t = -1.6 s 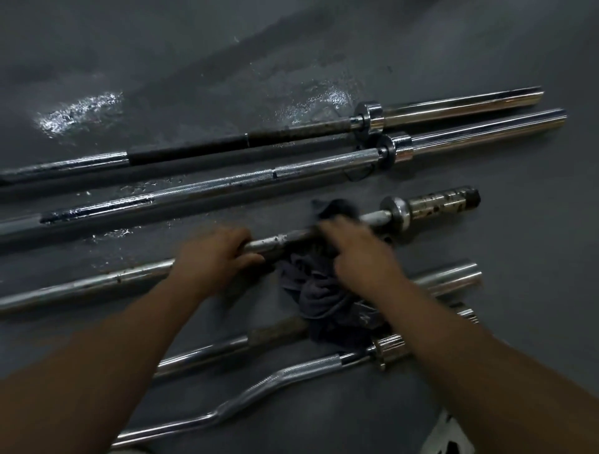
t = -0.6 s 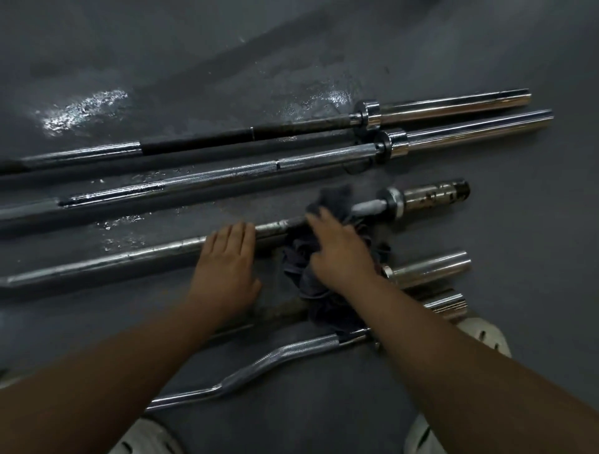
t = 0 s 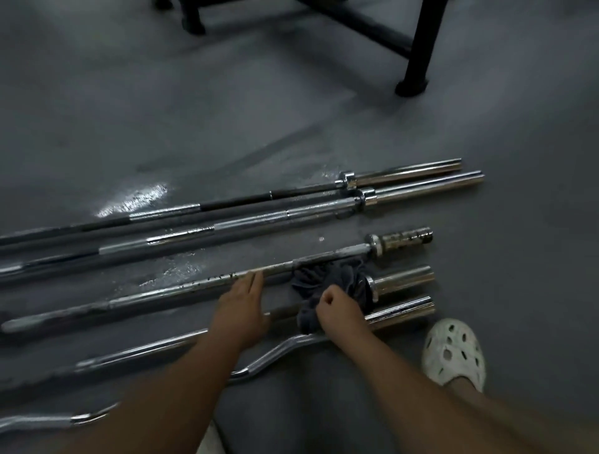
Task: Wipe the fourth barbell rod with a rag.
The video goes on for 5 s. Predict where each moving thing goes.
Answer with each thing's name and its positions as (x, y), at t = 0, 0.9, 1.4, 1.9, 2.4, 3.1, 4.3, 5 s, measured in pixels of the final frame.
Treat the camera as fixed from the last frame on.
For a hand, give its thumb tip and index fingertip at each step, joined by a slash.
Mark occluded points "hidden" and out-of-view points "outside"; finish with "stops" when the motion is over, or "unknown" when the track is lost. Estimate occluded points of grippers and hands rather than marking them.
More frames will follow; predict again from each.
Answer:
dark gray rag: (329, 286) (300, 325) (238, 356) (260, 322) (269, 390) (271, 375) (266, 330) (265, 339)
left hand: (272, 311)/(259, 267) (277, 284)/(284, 287) (211, 354)/(233, 373) (278, 346)/(275, 304) (279, 340)/(267, 318) (235, 302)/(229, 302) (236, 290)/(228, 291) (239, 287)/(229, 287)
right hand: (323, 305)/(323, 309) (319, 264)/(318, 216) (285, 305)/(273, 327) (255, 313)/(245, 316) (288, 338)/(265, 380) (294, 317)/(290, 298) (247, 290)/(235, 267) (253, 286)/(243, 263)

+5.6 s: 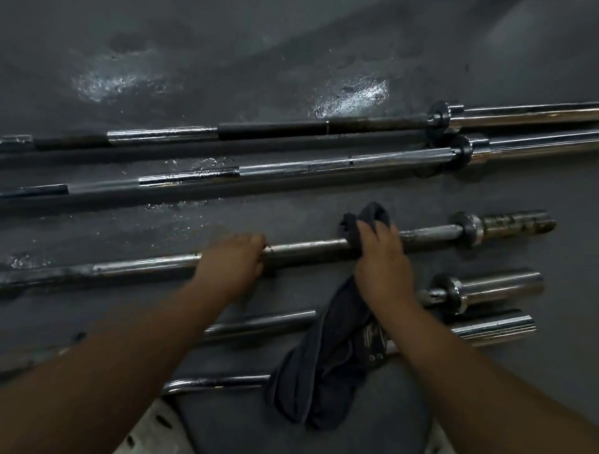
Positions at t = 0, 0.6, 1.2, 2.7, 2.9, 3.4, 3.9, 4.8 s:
dark gray rag: (332, 337) (312, 353) (328, 338) (329, 334) (308, 345) (327, 334) (305, 365) (313, 354)
short straight barbell with tarnished sleeves: (206, 257) (200, 257) (208, 255) (210, 248) (210, 237) (208, 216) (212, 276) (210, 252)
left hand: (261, 263)/(256, 248) (263, 269)/(260, 255) (277, 260)/(254, 256) (258, 235)/(247, 249) (257, 210)/(250, 218) (265, 241)/(243, 207) (270, 291)/(252, 259) (271, 268)/(250, 228)
right hand: (370, 260)/(365, 224) (301, 269)/(288, 228) (360, 261)/(361, 218) (345, 260)/(346, 217) (299, 280)/(284, 243) (335, 246)/(328, 198) (289, 299)/(274, 253) (295, 283)/(283, 235)

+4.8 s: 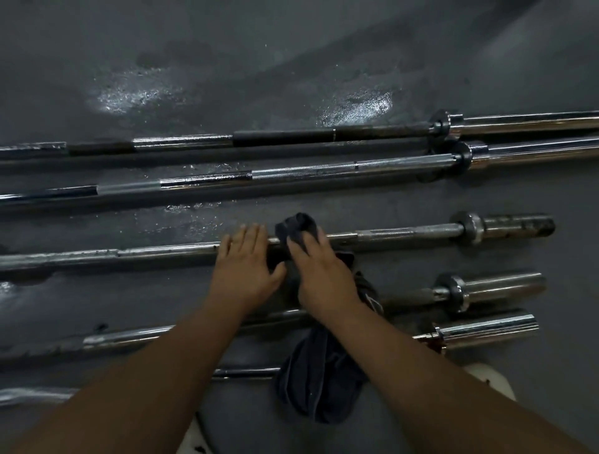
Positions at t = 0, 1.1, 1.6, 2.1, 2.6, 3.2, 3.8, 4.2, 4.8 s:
dark gray rag: (320, 346) (333, 324) (315, 351) (317, 365) (332, 338) (317, 349) (318, 381) outside outside
short straight barbell with tarnished sleeves: (225, 247) (231, 222) (229, 243) (231, 289) (230, 239) (226, 241) (233, 305) (205, 395) outside
left hand: (281, 264)/(262, 227) (282, 248)/(257, 218) (276, 255)/(259, 231) (285, 307)/(264, 265) (285, 267)/(264, 233) (257, 248)/(250, 236) (259, 354)/(250, 296) (250, 440)/(222, 360) outside/(219, 443)
right hand: (303, 279)/(292, 234) (344, 229)/(340, 200) (290, 269)/(280, 240) (322, 292)/(313, 256) (334, 249)/(335, 216) (283, 263)/(273, 234) (334, 332)/(320, 296) (329, 426)/(337, 362) outside

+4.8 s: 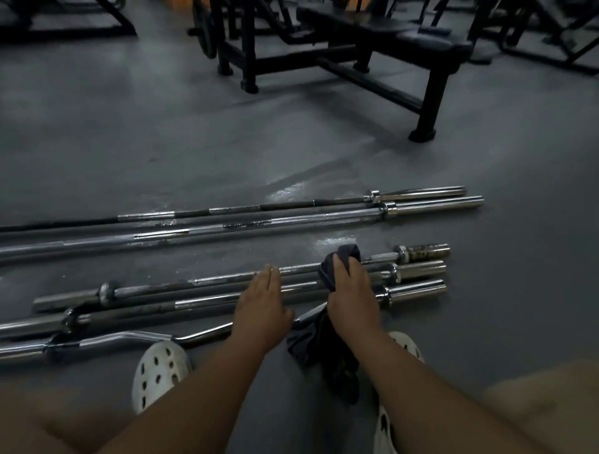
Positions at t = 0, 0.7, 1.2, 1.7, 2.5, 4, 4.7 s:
dark gray rag: (326, 337) (329, 315) (324, 293) (318, 293) (312, 294) (297, 297) (240, 311)
short straight barbell with tarnished sleeves: (260, 275) (260, 273) (260, 246) (258, 244) (259, 253) (257, 263) (221, 271)
left hand: (288, 306)/(273, 264) (287, 272)/(276, 267) (274, 262)/(268, 246) (272, 252)/(269, 244) (276, 257)/(269, 246) (261, 296)/(258, 262) (178, 260)/(168, 202)
right hand: (338, 292)/(339, 253) (332, 262)/(333, 247) (337, 243)/(334, 232) (332, 246)/(332, 233) (308, 258)/(301, 240) (304, 276)/(306, 253) (244, 279)/(245, 232)

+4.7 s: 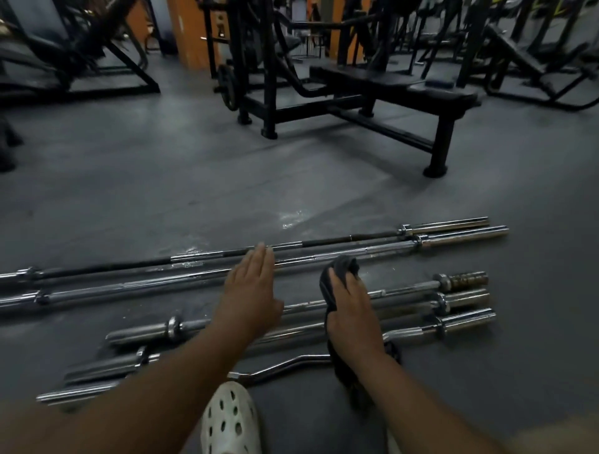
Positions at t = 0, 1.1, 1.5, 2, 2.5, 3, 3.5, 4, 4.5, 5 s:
dark gray rag: (337, 342) (319, 313) (320, 310) (317, 312) (315, 312) (313, 306) (310, 322) (311, 285) (319, 306) (316, 331)
short straight barbell with tarnished sleeves: (314, 304) (305, 302) (301, 291) (304, 301) (302, 299) (304, 285) (306, 288) (305, 296) stops
left hand: (279, 296)/(269, 243) (255, 311)/(250, 306) (252, 305)/(245, 297) (251, 299)/(248, 302) (255, 292)/(250, 296) (251, 297)/(244, 290) (251, 305)/(241, 295) (257, 299)/(248, 307) (253, 293)/(244, 309) (253, 293)/(244, 308)
right hand: (336, 311)/(333, 268) (288, 311)/(281, 292) (296, 301)/(296, 285) (290, 309)/(285, 293) (278, 313)/(268, 296) (282, 303)/(273, 286) (310, 298)/(308, 280) (302, 308)/(299, 287) (291, 310)/(280, 290) (311, 308)/(311, 288)

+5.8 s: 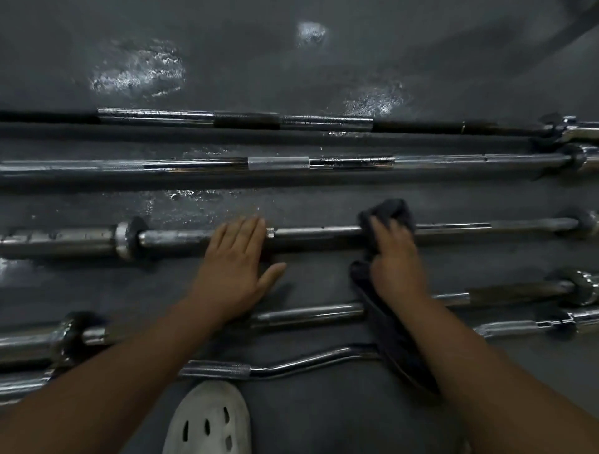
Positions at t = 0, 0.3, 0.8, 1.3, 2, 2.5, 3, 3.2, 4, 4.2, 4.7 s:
dark gray rag: (376, 304) (392, 274) (338, 219) (431, 307) (379, 271) (408, 301) (383, 305) (386, 277) (404, 299) (403, 306) (378, 308)
short straight barbell with tarnished sleeves: (370, 231) (371, 221) (367, 229) (370, 262) (366, 216) (364, 272) (367, 232) (367, 221) (366, 250) (369, 271) (371, 238)
left hand: (279, 262)/(258, 223) (280, 233)/(260, 195) (271, 244)/(253, 216) (286, 312)/(260, 261) (277, 231)/(253, 199) (270, 296)/(267, 273) (268, 260)/(251, 220) (273, 237)/(254, 200) (278, 270)/(267, 243) (278, 309)/(273, 276) (270, 266)/(255, 227)
right hand: (377, 261)/(375, 217) (339, 251)/(329, 205) (340, 254)/(328, 212) (379, 281)/(378, 242) (313, 246)/(295, 206) (351, 288)/(333, 248) (383, 262)/(381, 221) (323, 250)/(317, 206) (347, 268)/(346, 233) (330, 288)/(312, 253) (371, 263)/(368, 221)

